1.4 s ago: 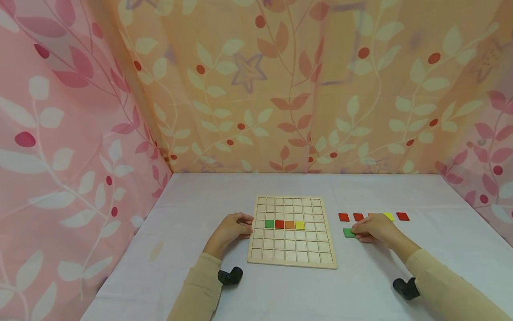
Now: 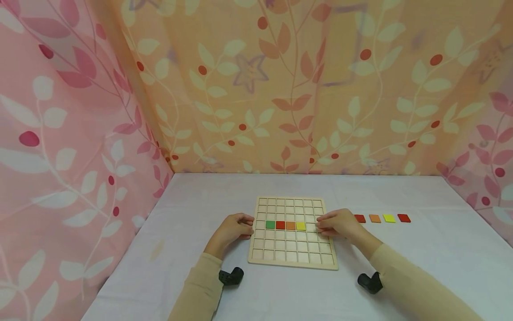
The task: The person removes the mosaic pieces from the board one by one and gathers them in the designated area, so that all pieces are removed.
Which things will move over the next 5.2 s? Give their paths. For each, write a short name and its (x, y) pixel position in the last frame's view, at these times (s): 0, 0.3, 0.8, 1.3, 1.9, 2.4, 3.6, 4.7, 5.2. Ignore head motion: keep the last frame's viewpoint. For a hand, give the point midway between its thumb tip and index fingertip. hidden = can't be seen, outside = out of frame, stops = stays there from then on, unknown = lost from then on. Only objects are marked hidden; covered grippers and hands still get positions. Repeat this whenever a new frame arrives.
yellow square tile: (301, 226) (301, 226) (301, 226) (301, 226) (301, 227) (301, 227) (335, 223) (365, 229) (369, 232)
right hand: (317, 224) (310, 225) (302, 226) (302, 227) (302, 225) (302, 225) (337, 223) (367, 228) (371, 230)

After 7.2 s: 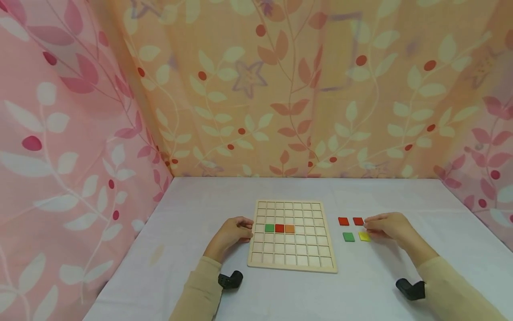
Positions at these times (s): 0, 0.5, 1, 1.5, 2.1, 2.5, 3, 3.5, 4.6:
right hand: (365, 226) (332, 220) (310, 224) (299, 224) (293, 229) (292, 229) (292, 229) (292, 227) (298, 227)

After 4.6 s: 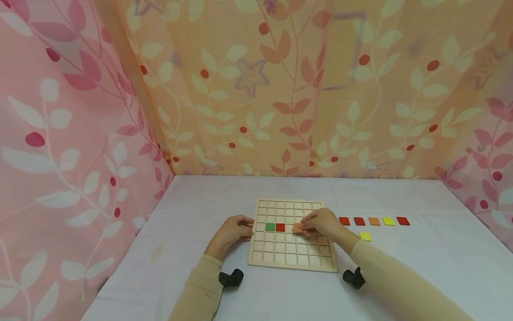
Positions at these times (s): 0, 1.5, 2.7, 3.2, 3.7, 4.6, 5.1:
orange square tile: (297, 229) (347, 228) hidden (381, 236) stops
right hand: (299, 226) (351, 225) unknown

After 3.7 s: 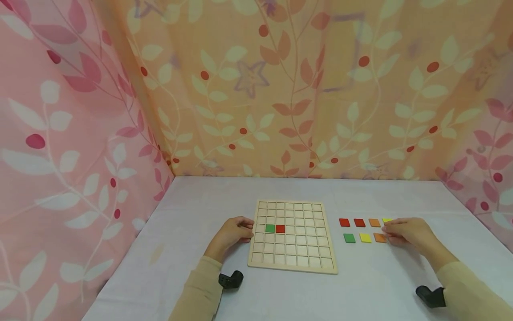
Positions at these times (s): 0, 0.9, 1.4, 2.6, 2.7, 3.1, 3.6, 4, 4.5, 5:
red square tile: (281, 229) (281, 229) (281, 229) (281, 229) (281, 229) (280, 229) (281, 229) (280, 228) (281, 228) (298, 227)
right hand: (384, 229) (320, 222) (303, 221) (283, 229) (283, 229) (282, 230) (282, 227) (281, 227) (283, 225) (299, 225)

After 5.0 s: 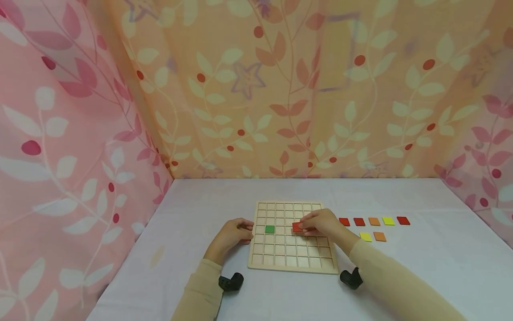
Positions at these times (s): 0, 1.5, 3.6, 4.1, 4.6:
red square tile: (297, 227) (358, 229) hidden hidden (396, 236)
right hand: (299, 225) (361, 227) unknown

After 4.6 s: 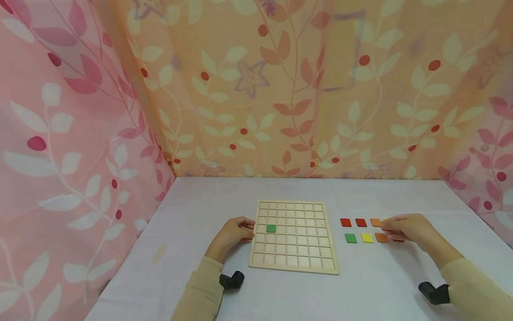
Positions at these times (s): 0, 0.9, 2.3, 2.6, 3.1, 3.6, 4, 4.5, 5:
right hand: (384, 226) (311, 228) (277, 231) (273, 231) (273, 230) (273, 230) (273, 227) (272, 226) (275, 223)

